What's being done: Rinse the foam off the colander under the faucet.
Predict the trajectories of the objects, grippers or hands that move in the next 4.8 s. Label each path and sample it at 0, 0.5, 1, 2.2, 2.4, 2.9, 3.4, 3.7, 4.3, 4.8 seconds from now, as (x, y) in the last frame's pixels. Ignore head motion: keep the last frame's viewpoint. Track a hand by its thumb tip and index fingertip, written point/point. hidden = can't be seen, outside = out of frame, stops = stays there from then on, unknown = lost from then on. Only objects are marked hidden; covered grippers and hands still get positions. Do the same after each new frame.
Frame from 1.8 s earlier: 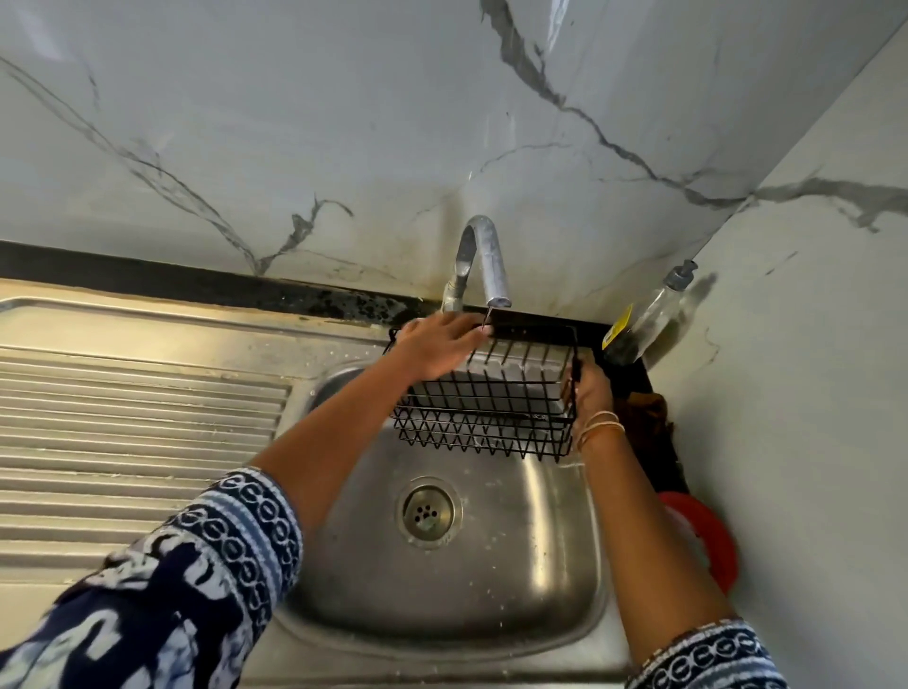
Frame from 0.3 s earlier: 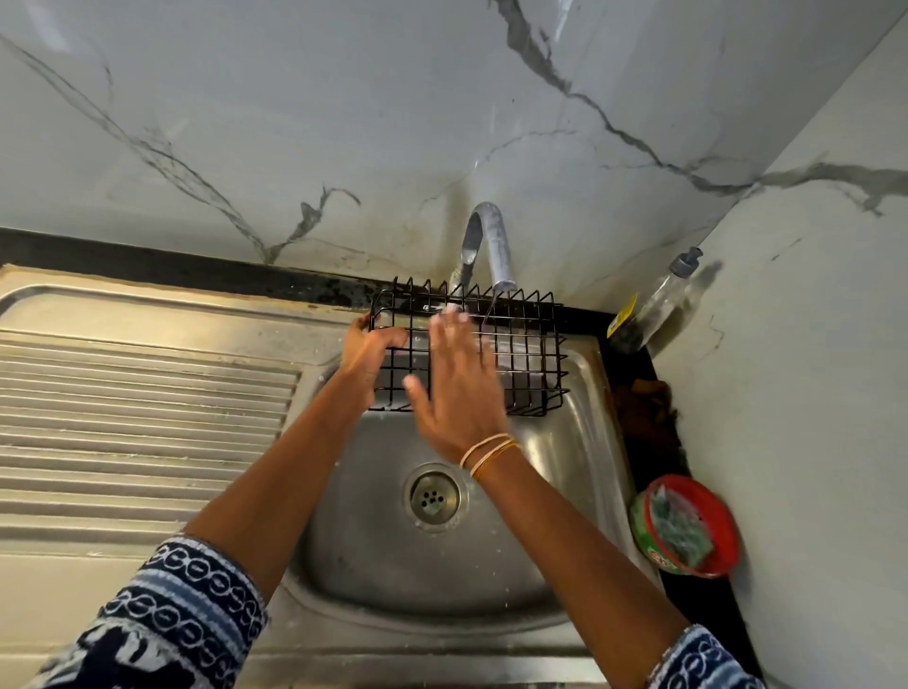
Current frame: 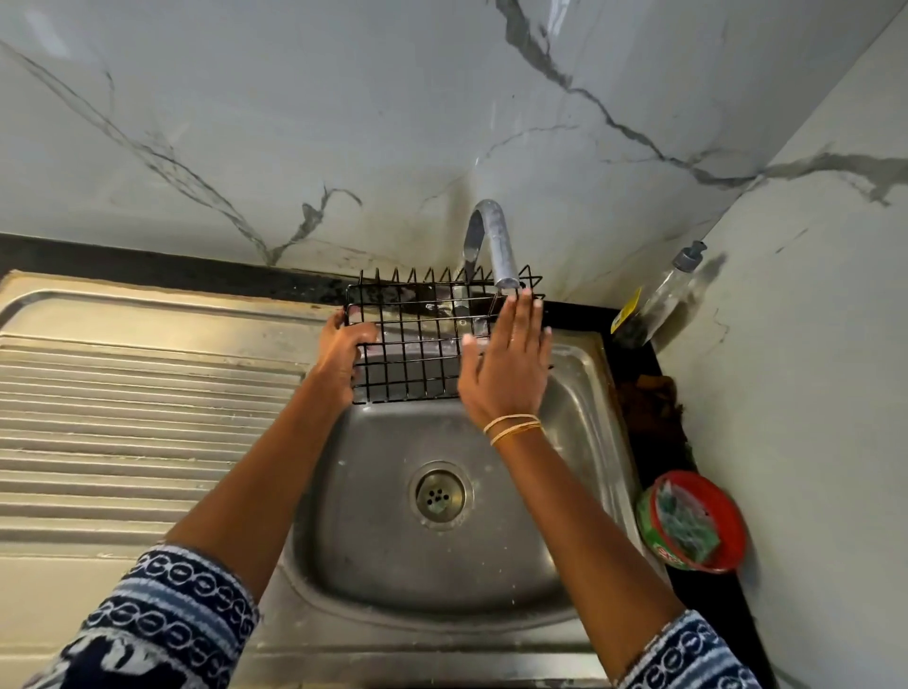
black wire basket colander: (443, 338) (445, 336) (464, 355) (489, 345) (520, 363) (521, 379) (492, 382) (472, 370) (505, 368) (476, 375)
left hand: (379, 341)/(360, 319) (376, 349)/(360, 328) (401, 357)/(388, 318) (433, 340)/(420, 294) (498, 320)/(478, 273) (511, 278)/(501, 257) (491, 286)/(488, 293) (508, 312)/(494, 318) (481, 280)/(482, 320) (443, 305)/(440, 327)
right hand: (454, 340)/(492, 296) (397, 323)/(411, 267) (467, 331)/(493, 284) (596, 326)/(577, 337) (599, 387)/(569, 389) (580, 433)/(564, 427) (514, 466)/(525, 441) (575, 364)/(576, 356) (572, 321)/(584, 349) (557, 316)/(539, 330)

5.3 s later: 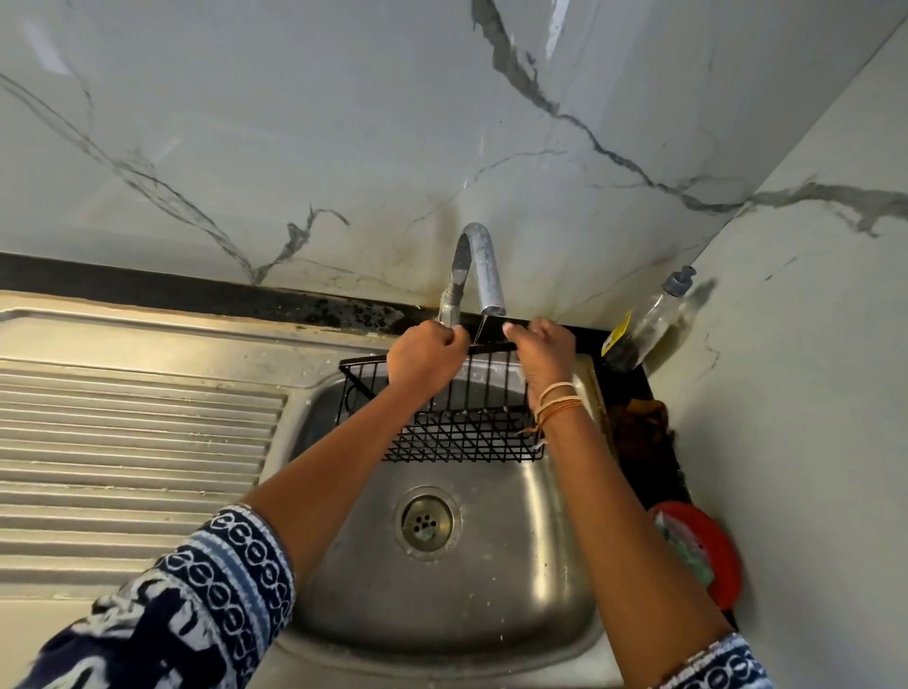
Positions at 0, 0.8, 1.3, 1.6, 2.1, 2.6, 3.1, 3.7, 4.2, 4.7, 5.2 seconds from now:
black wire basket colander: (448, 405) (478, 406) (468, 419) (454, 405) (450, 390) (480, 398) (455, 400) (490, 422) (485, 414) (483, 382) (469, 376)
left hand: (459, 324)/(447, 363) (430, 317)/(440, 325) (421, 382)/(412, 347) (417, 361)/(403, 353) (397, 360)/(391, 377) (417, 363)/(411, 378) (401, 361)/(389, 371) (508, 358)/(505, 312) (503, 315)/(504, 302) (433, 293)/(449, 325) (458, 382)/(417, 317)
right hand: (500, 329)/(523, 340) (574, 393)/(572, 401) (570, 367)/(570, 375) (538, 343)/(535, 356) (448, 370)/(472, 327) (417, 387)/(426, 335) (562, 346)/(538, 378) (526, 487)/(539, 455) (555, 457)/(518, 469) (524, 443)/(498, 445) (516, 459)/(479, 460)

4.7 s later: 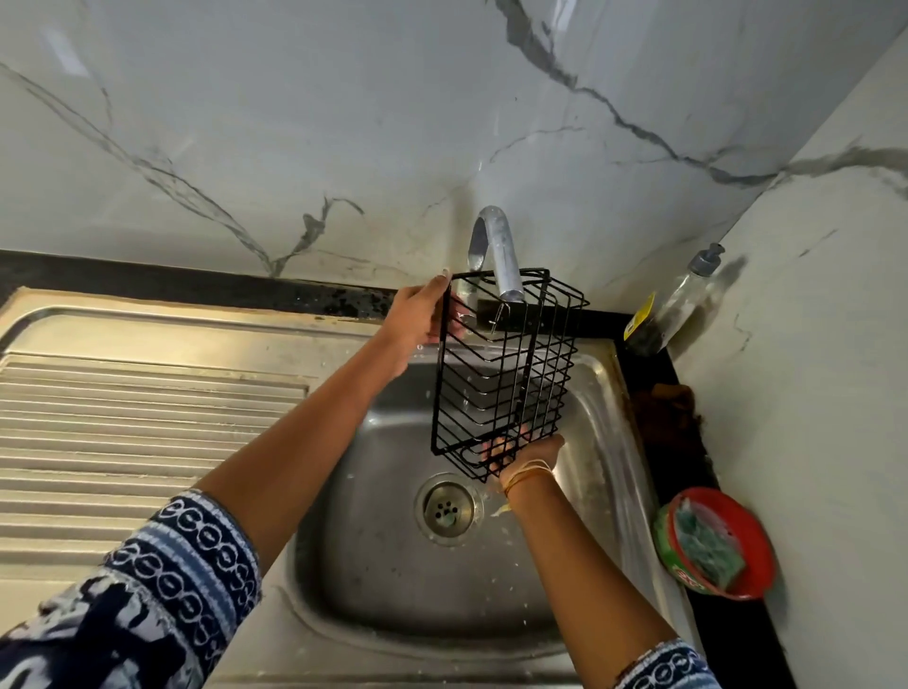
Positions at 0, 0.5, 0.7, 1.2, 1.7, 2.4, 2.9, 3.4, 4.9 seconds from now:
black wire basket colander: (504, 369) (489, 363) (481, 367) (465, 380) (469, 386) (470, 384) (504, 400) (480, 402) (473, 462)
left hand: (451, 280)/(468, 313) (478, 369)/(435, 305) (460, 360)/(428, 318) (445, 354)/(420, 332) (450, 356)/(432, 338) (450, 359)/(424, 336) (515, 360)/(505, 343) (443, 316)/(454, 320) (473, 436)/(455, 419)
right hand: (546, 430)/(519, 432) (538, 447)/(501, 447) (541, 444)/(508, 437) (487, 351)/(539, 318) (452, 361)/(465, 301) (460, 373)/(478, 317) (613, 343)/(602, 355) (579, 327)/(563, 341) (529, 407)/(565, 376)

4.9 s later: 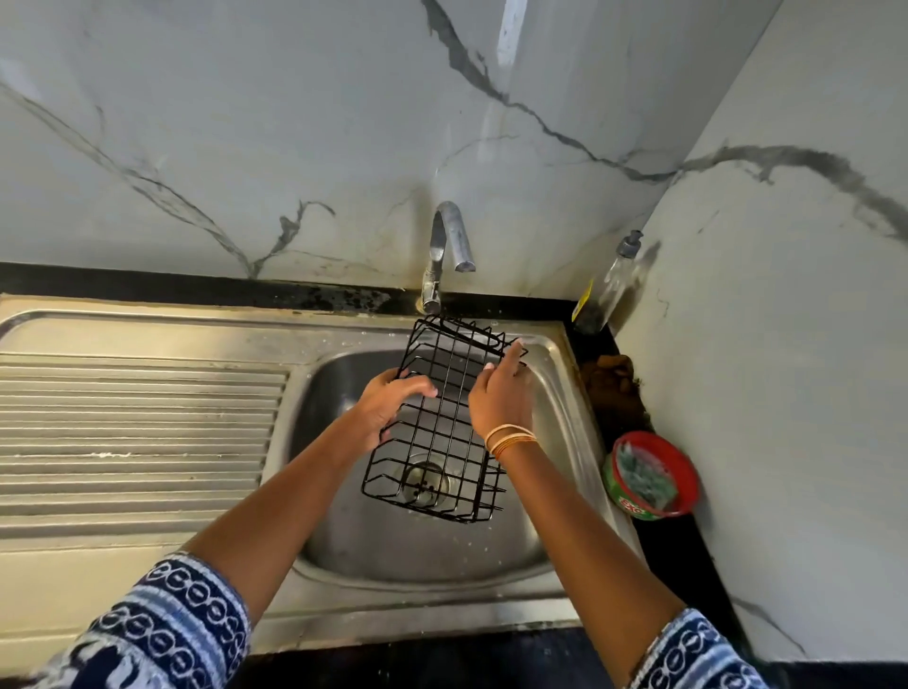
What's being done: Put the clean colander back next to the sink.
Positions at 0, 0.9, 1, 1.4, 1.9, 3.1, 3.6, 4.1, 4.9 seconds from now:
black wire basket colander: (443, 419) (432, 445) (433, 451) (419, 466) (396, 442) (103, 434) (56, 416) (71, 416) (91, 418)
left hand: (441, 391)/(425, 386) (409, 407)/(396, 420) (406, 408)/(394, 415) (380, 437)/(368, 443) (349, 424)/(347, 427) (18, 406)/(62, 425) outside outside/(19, 437) (7, 456)/outside
right hand: (488, 368)/(518, 342) (478, 424)/(483, 426) (481, 421)/(483, 433) (468, 421)/(481, 434) (441, 434)/(449, 444) (152, 416)/(201, 426) (129, 405)/(160, 404) (135, 409)/(169, 407) (157, 429)/(216, 442)

